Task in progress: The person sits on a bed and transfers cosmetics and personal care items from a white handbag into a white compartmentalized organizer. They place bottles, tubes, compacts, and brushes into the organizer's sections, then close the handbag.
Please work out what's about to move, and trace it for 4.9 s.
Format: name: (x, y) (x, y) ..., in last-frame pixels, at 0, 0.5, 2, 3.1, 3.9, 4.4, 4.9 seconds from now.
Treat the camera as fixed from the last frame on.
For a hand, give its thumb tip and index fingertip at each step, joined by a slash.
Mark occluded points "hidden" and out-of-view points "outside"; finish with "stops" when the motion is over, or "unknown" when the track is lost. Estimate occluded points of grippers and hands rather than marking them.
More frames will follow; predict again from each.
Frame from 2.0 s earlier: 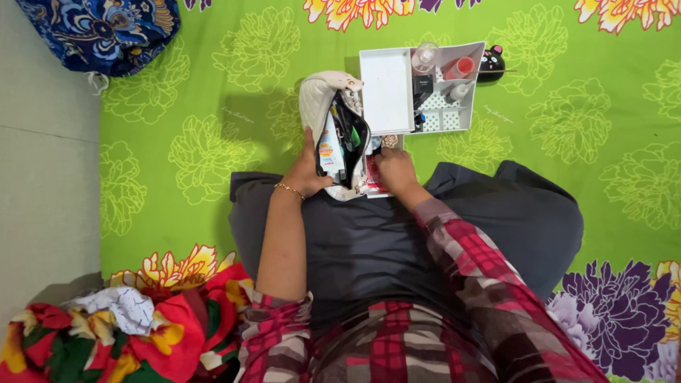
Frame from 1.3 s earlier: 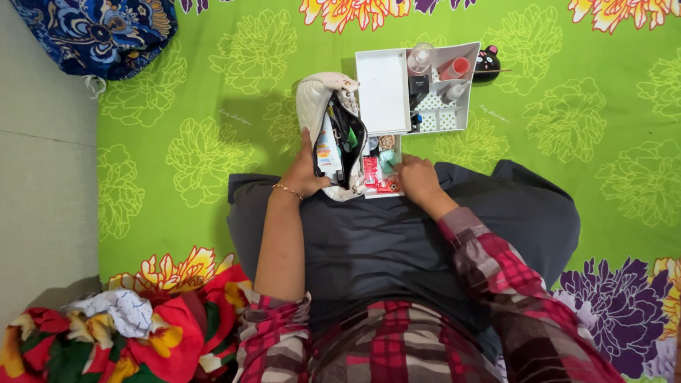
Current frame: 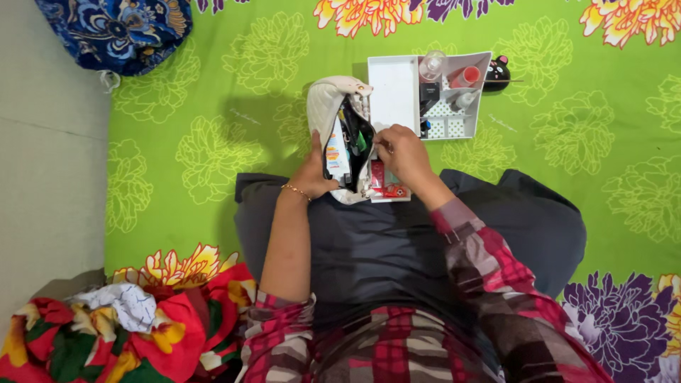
bunch of makeup pencils: hidden hidden (400, 167) (381, 165) (381, 173) stops
right hand: (377, 148)/(377, 142) (348, 137)/(353, 112) (393, 178)/(405, 154) (376, 178)/(391, 164) (392, 171)/(396, 157) (391, 177)/(382, 165) (375, 150)/(375, 143)

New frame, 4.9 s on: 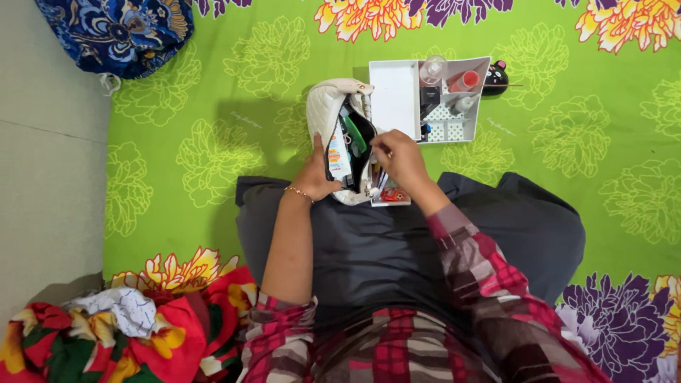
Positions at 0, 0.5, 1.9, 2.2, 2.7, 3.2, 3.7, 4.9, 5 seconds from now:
small clear plastic piece: hidden hidden hidden hidden (373, 140) (411, 163) (398, 157) hidden hidden
right hand: (376, 151)/(375, 144) (355, 147)/(357, 150) (350, 144)/(352, 146) (352, 147)/(354, 149) (376, 143)/(376, 135) (416, 164)/(416, 163) (400, 160)/(405, 155) (369, 151)/(369, 145) (359, 152)/(357, 146)

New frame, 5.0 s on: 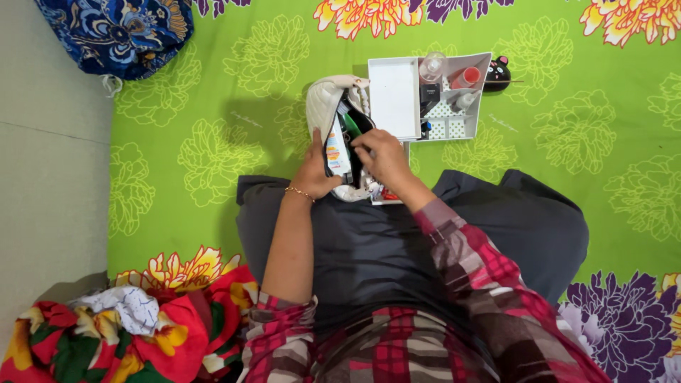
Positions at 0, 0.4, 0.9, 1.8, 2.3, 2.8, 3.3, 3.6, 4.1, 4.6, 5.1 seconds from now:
coiled white cable: hidden hidden hidden hidden hidden hidden hidden hidden hidden (358, 126) (421, 163)
left hand: (337, 180)/(312, 129) (320, 150)/(307, 114) (317, 150)/(327, 120) (316, 149)/(325, 122) (316, 149)/(325, 122) (316, 149)/(325, 120) (317, 150)/(327, 124) (317, 147)/(326, 123) (318, 151)/(325, 123) (318, 149)/(327, 122) (325, 153)/(329, 123)
right hand: (357, 150)/(356, 144) (351, 168)/(350, 157) (353, 149)/(351, 138) (345, 128)/(337, 116) (347, 132)/(344, 127) (346, 128)/(339, 106) (339, 117)/(344, 109) (340, 117)/(342, 107) (339, 118)/(342, 107) (366, 132)/(371, 119) (429, 170)/(430, 160)

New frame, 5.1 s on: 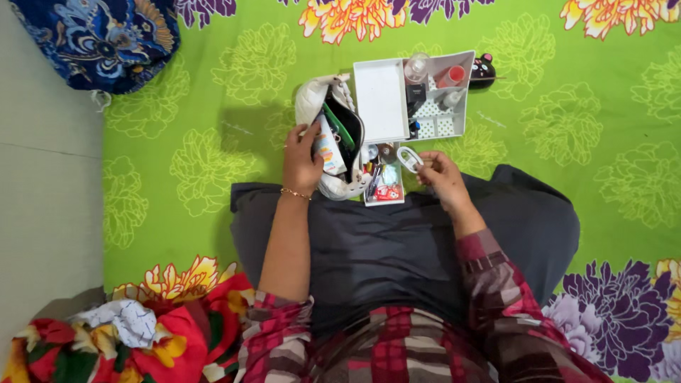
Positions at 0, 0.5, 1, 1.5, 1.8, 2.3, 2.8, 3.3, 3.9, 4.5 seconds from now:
coiled white cable: (411, 161) (391, 162) (386, 156) (386, 155) (387, 155) (388, 155) (393, 182) (381, 189) (377, 191) (374, 193)
right hand: (420, 167)/(420, 157) (396, 169)/(404, 166) (391, 164)/(398, 158) (388, 168)/(394, 152) (388, 167)/(396, 153) (388, 167)/(396, 153) (391, 194)/(406, 184) (384, 198)/(391, 176) (374, 179)/(374, 173) (386, 158)/(391, 157)

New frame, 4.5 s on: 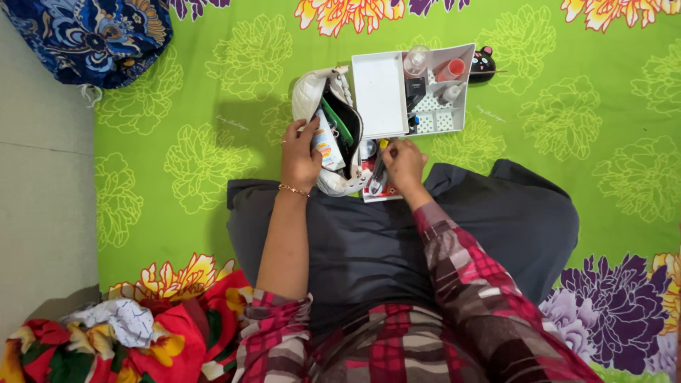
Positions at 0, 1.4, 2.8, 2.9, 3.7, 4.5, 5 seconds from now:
left hand: (311, 150)/(316, 120) (311, 151)/(316, 121) (323, 176)/(311, 123) (324, 182)/(310, 127) (326, 182)/(306, 129) (323, 170)/(306, 120) (321, 168)/(306, 120)
right hand: (385, 151)/(390, 151) (369, 180)/(382, 172) (353, 170)/(345, 163) (361, 175)/(354, 169) (361, 172)/(355, 168) (397, 159)/(401, 156) (398, 198)/(405, 187)

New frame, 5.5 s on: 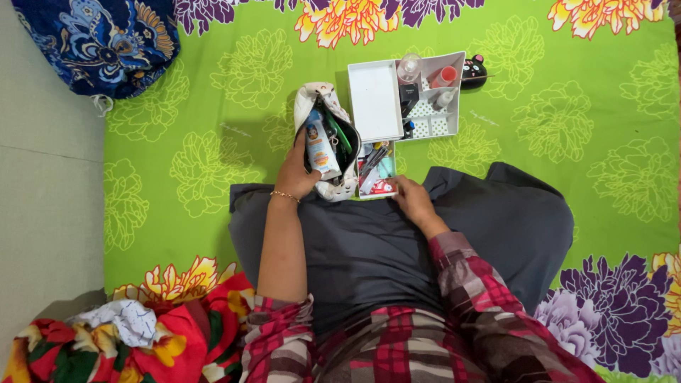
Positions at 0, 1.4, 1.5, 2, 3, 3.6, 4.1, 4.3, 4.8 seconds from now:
white organizer drawer: (377, 170) (377, 168) (378, 163) (376, 152) (377, 140) (377, 140) (377, 140) (377, 140) hidden
white tube with blue cap: (320, 147) (320, 147) (320, 147) (320, 147) (320, 147) (314, 145) (314, 147) (315, 145) (392, 134)
left hand: (317, 172)/(302, 127) (318, 172)/(303, 127) (319, 172)/(303, 127) (317, 172)/(302, 127) (319, 175)/(305, 128) (321, 177)/(305, 129) (320, 176)/(305, 128) (321, 175)/(303, 126) (319, 157)/(310, 123)
right hand: (395, 197)/(392, 181) (388, 194)/(388, 166) (389, 183)/(394, 162) (386, 163)/(399, 162) (373, 151)/(381, 160) (328, 171)/(331, 139) (325, 167)/(323, 131) (325, 164)/(323, 128) (416, 126)/(415, 108)

